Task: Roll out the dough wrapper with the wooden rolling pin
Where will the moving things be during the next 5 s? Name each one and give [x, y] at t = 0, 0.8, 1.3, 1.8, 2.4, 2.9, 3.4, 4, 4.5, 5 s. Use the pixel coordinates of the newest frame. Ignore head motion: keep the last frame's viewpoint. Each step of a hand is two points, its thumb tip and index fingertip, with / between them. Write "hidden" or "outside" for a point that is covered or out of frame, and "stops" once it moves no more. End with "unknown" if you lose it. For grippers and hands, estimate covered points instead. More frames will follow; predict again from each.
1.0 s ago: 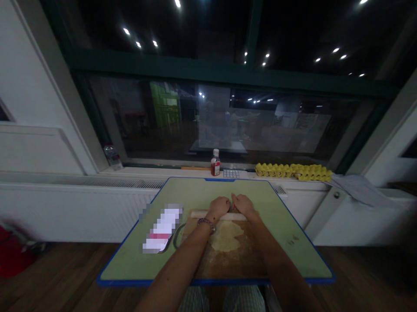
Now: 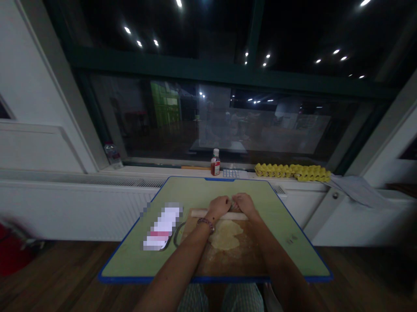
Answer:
wooden rolling pin: [224, 214] [224, 214] [224, 214] [224, 214] [224, 218] [225, 217] [224, 219] [225, 226] [224, 216] [224, 216]
right hand: [233, 196]/[231, 203] [242, 186]/[232, 189] [234, 194]/[225, 192] [232, 200]/[226, 191] [228, 231]/[224, 219] [231, 239]/[219, 225] [236, 229]/[227, 214] [238, 240]/[234, 219] [234, 215]/[230, 207] [233, 215]/[230, 205]

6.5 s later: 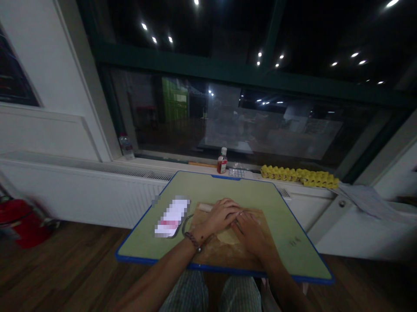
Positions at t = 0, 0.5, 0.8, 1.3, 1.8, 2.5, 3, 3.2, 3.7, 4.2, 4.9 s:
wooden rolling pin: [229, 213] [229, 214] [228, 213] [228, 215] [228, 213] [228, 213] [227, 209] [228, 212] [229, 221] [227, 224] [227, 224]
left hand: [239, 215]/[243, 213] [241, 222]/[248, 214] [243, 224]/[250, 216] [221, 219]/[223, 208] [223, 217]/[223, 209] [227, 223]/[224, 208] [229, 217]/[224, 207] [229, 220]/[226, 208] [220, 224]/[219, 213] [219, 228]/[220, 217] [218, 228]/[220, 219]
right hand: [233, 224]/[232, 221] [237, 224]/[235, 216] [237, 225]/[235, 217] [237, 225]/[236, 209] [234, 220]/[233, 204] [239, 220]/[239, 206] [237, 210]/[237, 198] [239, 215]/[237, 203] [245, 226]/[242, 220] [245, 228]/[240, 222] [246, 226]/[243, 224]

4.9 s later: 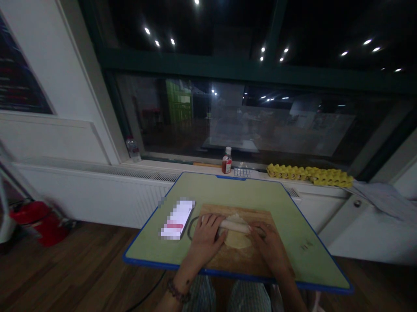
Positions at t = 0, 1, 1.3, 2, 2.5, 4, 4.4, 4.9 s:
wooden rolling pin: [233, 226] [235, 226] [235, 227] [237, 235] [237, 236] [237, 240] [232, 237] [235, 227]
left hand: [224, 231]/[226, 221] [224, 231]/[226, 221] [224, 231]/[227, 221] [223, 227]/[224, 229] [222, 227]/[225, 220] [222, 230]/[222, 219] [219, 209]/[220, 204] [230, 213]/[231, 204]
right hand: [253, 228]/[251, 226] [254, 228]/[253, 228] [254, 228]/[254, 231] [257, 226]/[252, 229] [257, 225]/[251, 227] [251, 257]/[249, 242] [241, 252]/[239, 240] [245, 233]/[241, 224]

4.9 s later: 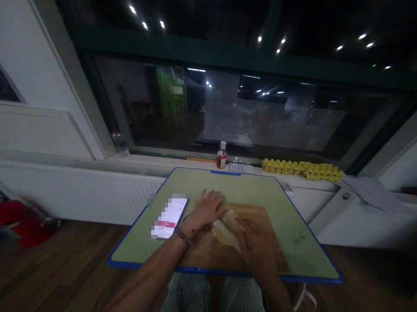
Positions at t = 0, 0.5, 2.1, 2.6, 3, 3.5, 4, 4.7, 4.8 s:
wooden rolling pin: [229, 223] [227, 233] [221, 234] [230, 229] [234, 227] [236, 231] [232, 227] [232, 215] [232, 215]
left hand: [224, 209]/[225, 200] [228, 211]/[229, 203] [220, 213]/[222, 203] [229, 207]/[227, 198] [229, 199]/[226, 196] [229, 200]/[229, 194] [228, 199]/[228, 194] [230, 204]/[228, 199] [230, 203]/[228, 199]
right hand: [239, 230]/[235, 220] [241, 232]/[236, 218] [232, 235]/[230, 218] [238, 222]/[236, 208] [238, 216]/[234, 205] [242, 218]/[238, 209] [234, 234]/[235, 219] [243, 226]/[237, 209] [243, 224]/[237, 207]

